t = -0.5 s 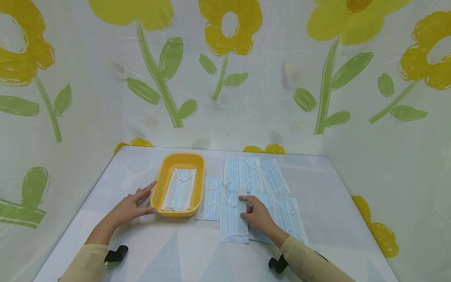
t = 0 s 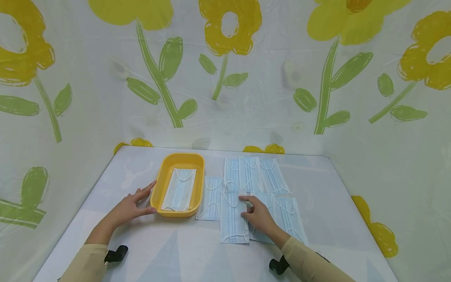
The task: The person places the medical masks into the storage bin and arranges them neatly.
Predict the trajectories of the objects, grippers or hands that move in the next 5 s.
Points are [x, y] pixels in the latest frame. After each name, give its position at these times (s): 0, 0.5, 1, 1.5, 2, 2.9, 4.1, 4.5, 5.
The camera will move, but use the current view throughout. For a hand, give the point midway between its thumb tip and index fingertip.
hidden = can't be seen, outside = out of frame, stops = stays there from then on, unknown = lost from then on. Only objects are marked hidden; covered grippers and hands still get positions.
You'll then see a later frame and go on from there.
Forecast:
light blue medical mask: [234, 217] [234, 215] [234, 212] [234, 209] [234, 207] [232, 202] [227, 196] [224, 192] [223, 189]
right hand: [239, 207] [239, 205] [239, 202] [240, 200] [239, 198] [236, 192] [230, 186] [228, 182] [225, 178]

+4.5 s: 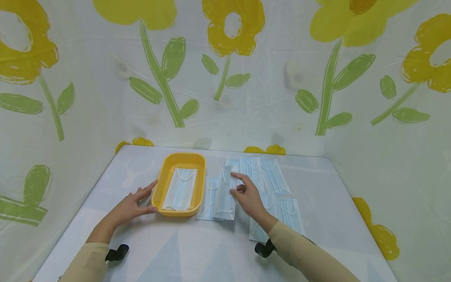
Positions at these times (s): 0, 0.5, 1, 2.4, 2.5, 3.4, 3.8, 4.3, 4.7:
light blue medical mask: [225, 193] [224, 189] [221, 186] [214, 176] [212, 176] [199, 178] [192, 178] [184, 180] [179, 181]
right hand: [229, 182] [227, 179] [225, 175] [214, 165] [213, 165] [199, 168] [193, 168] [185, 171] [178, 170]

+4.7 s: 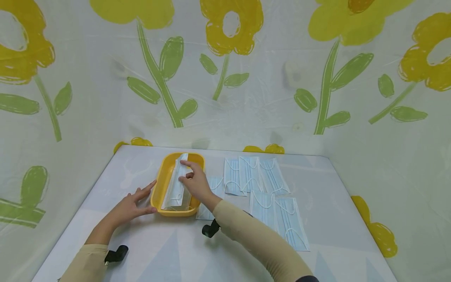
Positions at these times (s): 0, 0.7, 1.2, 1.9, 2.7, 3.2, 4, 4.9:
light blue medical mask: [178, 181] [175, 185] [175, 188] [179, 190] stops
right hand: [177, 170] [176, 177] [181, 177] [185, 175] [190, 174] [195, 174] [206, 176] [217, 179]

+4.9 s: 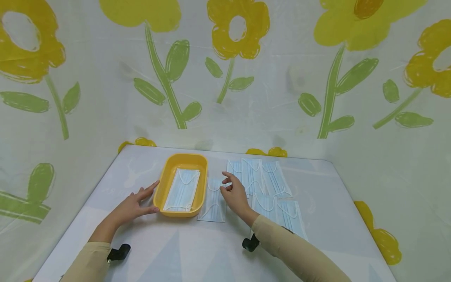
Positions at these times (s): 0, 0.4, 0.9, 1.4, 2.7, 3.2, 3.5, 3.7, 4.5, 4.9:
right hand: [220, 180] [224, 182] [231, 185] [237, 186] [249, 191] [256, 192] [258, 193] [261, 193] [271, 197] [273, 197]

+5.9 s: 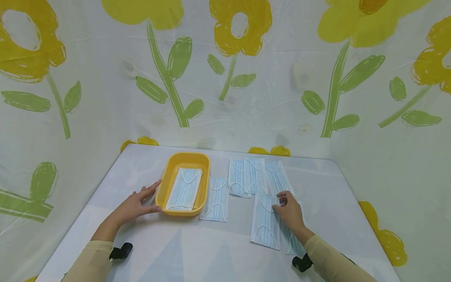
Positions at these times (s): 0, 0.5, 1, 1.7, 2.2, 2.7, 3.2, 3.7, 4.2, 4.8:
light blue medical mask: [266, 221] [266, 220] [269, 212] [270, 210] [271, 208] [272, 206] [271, 205] [271, 204] stops

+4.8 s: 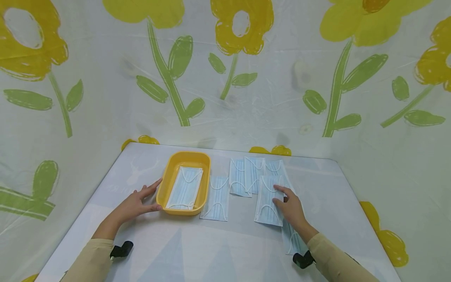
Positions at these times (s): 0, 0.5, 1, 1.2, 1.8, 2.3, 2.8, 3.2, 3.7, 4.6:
light blue medical mask: [270, 201] [269, 200] [267, 199] [266, 198] [263, 197] [259, 198] [255, 196] [253, 196] [249, 196] [241, 193]
right hand: [274, 194] [273, 193] [270, 192] [269, 191] [266, 191] [262, 191] [257, 189] [255, 189] [251, 188] [242, 186]

